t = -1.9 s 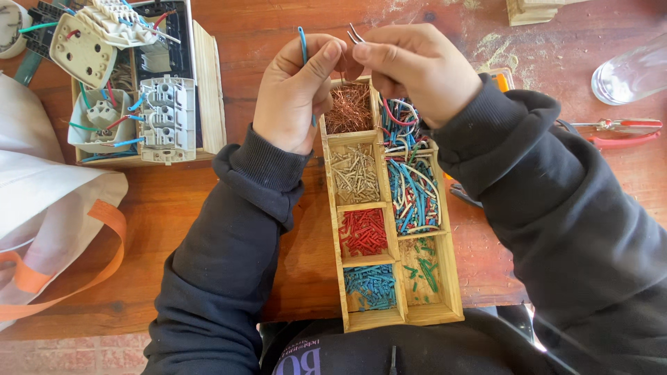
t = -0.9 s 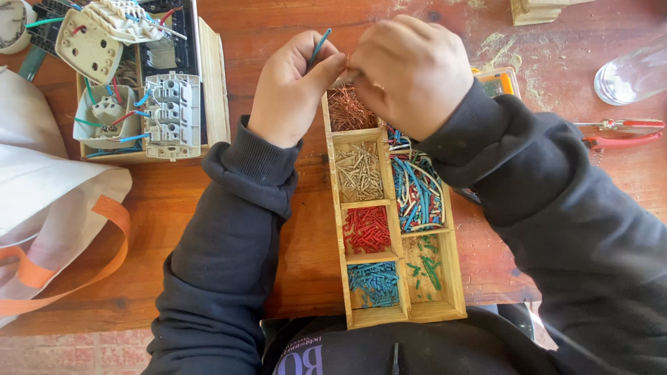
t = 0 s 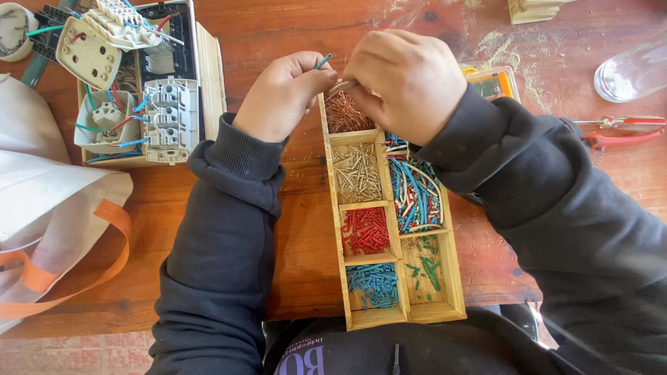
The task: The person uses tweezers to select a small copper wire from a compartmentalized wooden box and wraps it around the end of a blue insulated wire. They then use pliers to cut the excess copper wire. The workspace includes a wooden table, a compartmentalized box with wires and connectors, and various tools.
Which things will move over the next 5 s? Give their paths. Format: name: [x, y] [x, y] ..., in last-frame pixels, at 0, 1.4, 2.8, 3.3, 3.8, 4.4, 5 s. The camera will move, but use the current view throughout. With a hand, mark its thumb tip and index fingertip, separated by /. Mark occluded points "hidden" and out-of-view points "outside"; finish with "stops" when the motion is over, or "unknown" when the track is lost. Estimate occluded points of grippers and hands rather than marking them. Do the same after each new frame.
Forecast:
metal tweezers: [344, 85] [381, 50] [355, 104] [377, 68] [366, 68] [380, 58] [391, 43]
left hand: [342, 73]/[324, 91] [344, 68]/[337, 73] [319, 86]/[314, 93] [345, 75]/[335, 79] [333, 73]/[318, 85] [343, 82]/[332, 93] [358, 77]/[356, 70]
right hand: [342, 81]/[351, 82] [346, 79]/[357, 73] [349, 74]/[354, 78] [350, 73]/[373, 75] [333, 99]/[354, 66] [363, 64]/[367, 72] [353, 48]/[364, 63]

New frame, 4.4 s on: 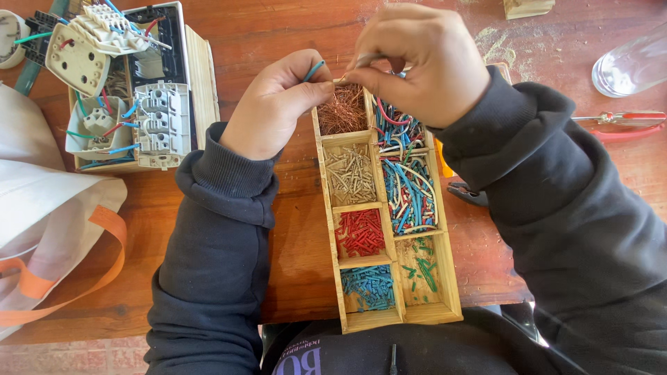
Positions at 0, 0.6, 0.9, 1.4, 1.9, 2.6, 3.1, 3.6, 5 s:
blue insulated wire: [313, 71] [317, 65] [307, 65] [298, 58] [304, 62] [307, 59] [305, 67] [320, 77] [313, 92]
metal tweezers: [370, 58] [381, 42] [366, 56] [351, 67] [349, 70] [362, 74] [358, 70] [362, 124] [376, 63]
thin copper wire strand: [340, 80] [337, 70] [335, 64] [332, 54] [336, 58] [340, 64] hidden hidden hidden
left hand: [334, 83]/[322, 95] [348, 78]/[346, 71] [345, 77]/[341, 73] [338, 65]/[327, 73] [340, 66]/[328, 80] [346, 65]/[336, 55] [337, 74]/[333, 76] [341, 89]/[333, 99] [327, 77]/[335, 76]
right hand: [352, 65]/[357, 73] [342, 48]/[354, 64] [337, 58]/[347, 65] [360, 61]/[335, 40] [342, 63]/[339, 50] [359, 61]/[349, 63] [349, 89]/[354, 71] [362, 86]/[350, 83] [344, 78]/[385, 81]

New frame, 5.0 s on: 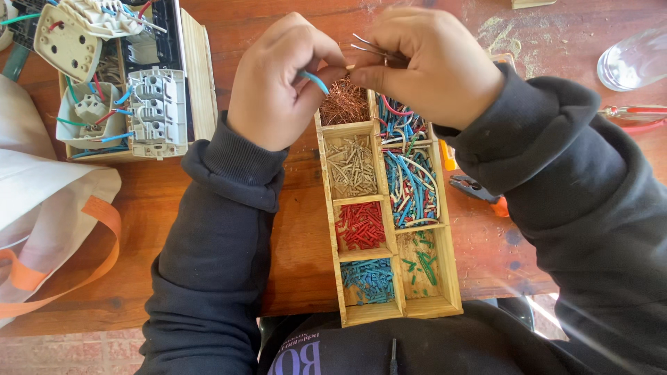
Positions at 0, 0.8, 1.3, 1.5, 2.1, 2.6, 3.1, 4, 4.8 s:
blue insulated wire: [314, 80] [302, 37] [340, 156] [344, 165] [352, 168] [357, 180] [386, 236] [412, 271] [348, 306]
metal tweezers: [379, 51] [397, 91] [409, 120] [394, 148] [401, 202] [435, 212] [457, 219] [494, 245] [494, 245]
red-handled cutting shears: [634, 127] [634, 127] [634, 127] [634, 127] [634, 127] [634, 127] [634, 127] outside outside
left hand: [329, 65]/[337, 64] [290, 63]/[302, 72] [342, 147]/[362, 146] [337, 157]/[363, 159] [352, 164]/[362, 161] [352, 168]/[366, 164] [380, 241]/[380, 233] [405, 279]/[401, 274] [341, 304]/[345, 304]
right hand: [346, 66]/[388, 70] [367, 58]/[353, 59] [412, 126]/[396, 102] [407, 140]/[393, 129] [373, 201]/[365, 193] [389, 207]/[378, 201] [479, 232]/[465, 210] [558, 201]/[615, 118] outside/[402, 333]

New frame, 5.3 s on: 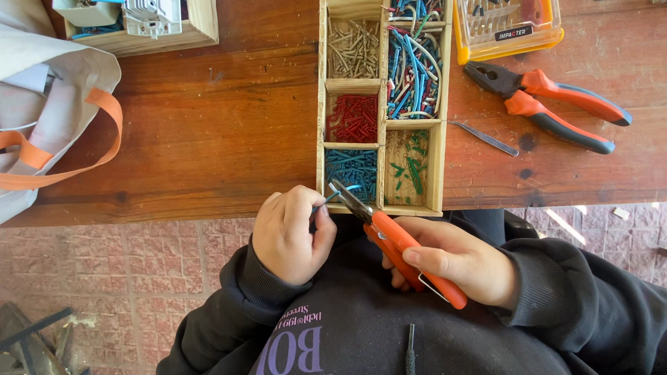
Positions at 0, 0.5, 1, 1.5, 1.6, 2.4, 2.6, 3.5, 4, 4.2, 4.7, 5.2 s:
blue insulated wire: [331, 197] [331, 202] [332, 199] [319, 192] [318, 195] [338, 209] [348, 193] [339, 184] hidden hidden hidden hidden
red-handled cutting shears: [390, 233] [390, 227] [393, 226] [399, 237] [406, 236] [392, 254] [393, 244] [422, 229] [518, 151] [541, 141] [597, 82] [632, 43]
left hand: [316, 211]/[317, 209] [327, 202]/[326, 200] [321, 205]/[316, 206] [298, 196]/[301, 202] [296, 194]/[300, 200] [320, 205]/[328, 212] [327, 204]/[333, 203] [321, 181]/[331, 181] [345, 218]/[341, 150] [336, 165]/[339, 118] [341, 126]/[351, 92] [339, 80]/[352, 67]
right hand: [408, 252]/[370, 235] [405, 246]/[373, 240] [397, 267]/[373, 247] [426, 303]/[367, 240] [429, 303]/[372, 238] [409, 293]/[392, 220] [398, 289]/[387, 231] [439, 284]/[395, 230] [519, 201]/[543, 123] [535, 181]/[561, 105] [576, 135]/[616, 52] [558, 110]/[598, 72]

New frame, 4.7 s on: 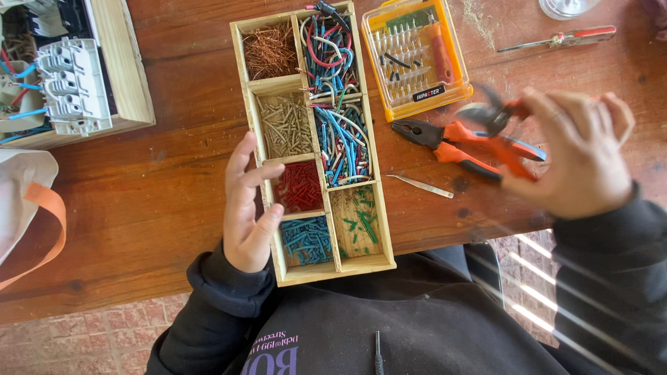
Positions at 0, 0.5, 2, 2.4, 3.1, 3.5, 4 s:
metal tweezers: [422, 185] [422, 185] [400, 120] [377, 128] [351, 134] [345, 129] [304, 22]
red-handled cutting shears: [509, 129] [528, 97] stops
white insulated wire: hidden hidden [358, 144] [354, 139] [323, 152] [315, 127] [257, 25]
left hand: [279, 204]/[283, 171] [261, 180]/[273, 163] [256, 126]/[275, 126] [261, 129]/[277, 128] [310, 156]/[312, 154] [304, 154]/[313, 159] [245, 35]/[253, 35]
right hand: [502, 172]/[520, 101] [480, 155]/[507, 122] [408, 122]/[408, 123] [391, 124]/[390, 122] [365, 130]/[367, 136] [362, 129]/[361, 131] [307, 54]/outside

